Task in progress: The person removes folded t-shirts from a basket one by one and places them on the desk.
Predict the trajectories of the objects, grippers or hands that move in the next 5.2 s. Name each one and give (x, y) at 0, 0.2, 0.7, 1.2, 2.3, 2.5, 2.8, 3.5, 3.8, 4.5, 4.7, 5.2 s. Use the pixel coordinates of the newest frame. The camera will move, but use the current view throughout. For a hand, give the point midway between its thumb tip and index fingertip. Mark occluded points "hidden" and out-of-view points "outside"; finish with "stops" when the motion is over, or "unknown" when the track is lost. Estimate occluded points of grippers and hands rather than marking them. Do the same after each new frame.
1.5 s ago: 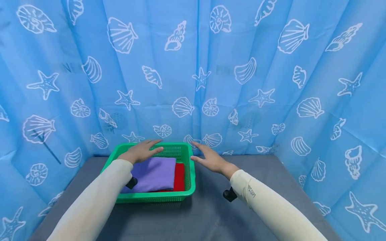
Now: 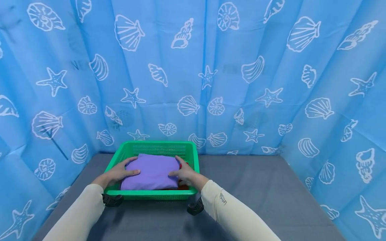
folded purple t-shirt: (151, 172) (151, 172) (151, 172) (152, 170) (158, 164) (161, 163) (169, 161) (186, 161) (192, 160) (203, 160) (205, 160) (209, 160)
left hand: (142, 164) (142, 165) (142, 165) (142, 161) (145, 156) (148, 154) (155, 153) (172, 152) (178, 151) (188, 151) (190, 151) (195, 151)
right hand: (176, 165) (176, 167) (175, 168) (176, 165) (183, 158) (186, 156) (193, 155) (209, 155) (215, 154) (225, 154) (226, 154) (231, 155)

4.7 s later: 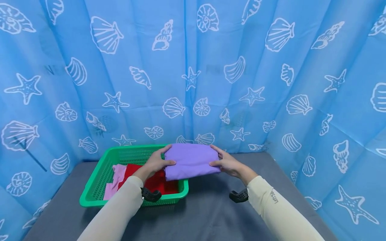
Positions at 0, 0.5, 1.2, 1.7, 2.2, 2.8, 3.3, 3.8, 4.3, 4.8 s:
folded purple t-shirt: (192, 161) (196, 162) (205, 158) (216, 159) (224, 163) (224, 167) stops
left hand: (177, 153) (182, 153) (190, 149) (203, 151) (208, 155) (210, 160) (212, 164) (215, 162) (196, 162) (146, 158)
right hand: (214, 154) (218, 155) (226, 153) (237, 154) (243, 158) (245, 161) (246, 165) (234, 161) (213, 161) (188, 163)

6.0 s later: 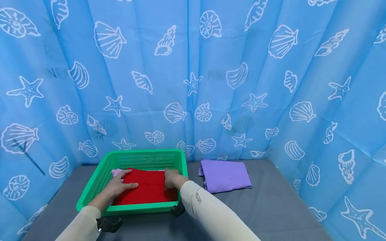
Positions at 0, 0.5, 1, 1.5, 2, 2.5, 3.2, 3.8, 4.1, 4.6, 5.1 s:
folded red t-shirt: (145, 187) (145, 186) (144, 186) (143, 186) (142, 186) (142, 186) (146, 179) (158, 181) (166, 185) (178, 186) (184, 186)
left hand: (138, 178) (136, 180) (134, 178) (132, 178) (131, 177) (131, 177) (133, 170) (144, 171) (151, 173) (162, 175) (169, 176)
right hand: (168, 178) (168, 182) (168, 177) (169, 180) (168, 179) (167, 177) (172, 166) (185, 168) (194, 174) (205, 177) (211, 178)

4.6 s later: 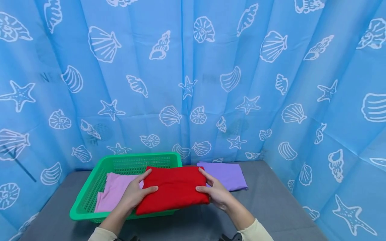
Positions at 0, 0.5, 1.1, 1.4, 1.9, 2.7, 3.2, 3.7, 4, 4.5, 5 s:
folded red t-shirt: (174, 189) (180, 189) (188, 190) (196, 192) (215, 197) (241, 204) (254, 206) (266, 207) (271, 208) (268, 210) (265, 209)
left hand: (158, 178) (165, 179) (171, 179) (178, 181) (196, 185) (221, 194) (235, 197) (246, 198) (250, 200) (249, 203) (236, 206)
right hand: (201, 178) (207, 180) (215, 180) (222, 181) (239, 184) (263, 193) (274, 193) (283, 193) (288, 195) (291, 199) (282, 195)

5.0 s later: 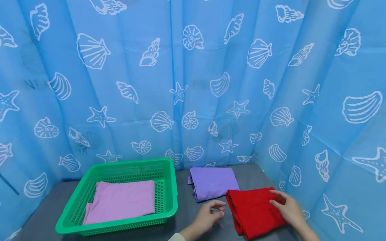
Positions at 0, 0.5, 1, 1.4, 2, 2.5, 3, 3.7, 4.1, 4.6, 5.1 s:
folded pink t-shirt: (122, 201) (122, 201) (122, 201) (122, 201) (122, 201) (123, 202) (124, 202) (124, 202) (124, 200) (123, 196) (124, 192)
left hand: (228, 209) (199, 197) (144, 182) (120, 183) (110, 189) (114, 191) (115, 193) (118, 198) (116, 194) (112, 187) (110, 183)
right hand: (273, 197) (233, 184) (179, 176) (154, 181) (151, 184) (153, 189) (151, 194) (151, 196) (151, 192) (151, 186) (153, 181)

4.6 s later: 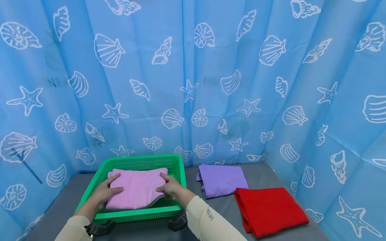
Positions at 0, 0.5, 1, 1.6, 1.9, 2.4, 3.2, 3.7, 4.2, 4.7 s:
folded pink t-shirt: (136, 188) (137, 184) (147, 183) (168, 190) (173, 191) (183, 195) (203, 199) (213, 202) (220, 206) hidden
left hand: (125, 181) (123, 176) (130, 174) (152, 180) (158, 182) (167, 185) (185, 189) (196, 191) (205, 197) unknown
right hand: (161, 181) (164, 176) (177, 175) (199, 184) (204, 186) (213, 189) (232, 195) (242, 200) (245, 203) unknown

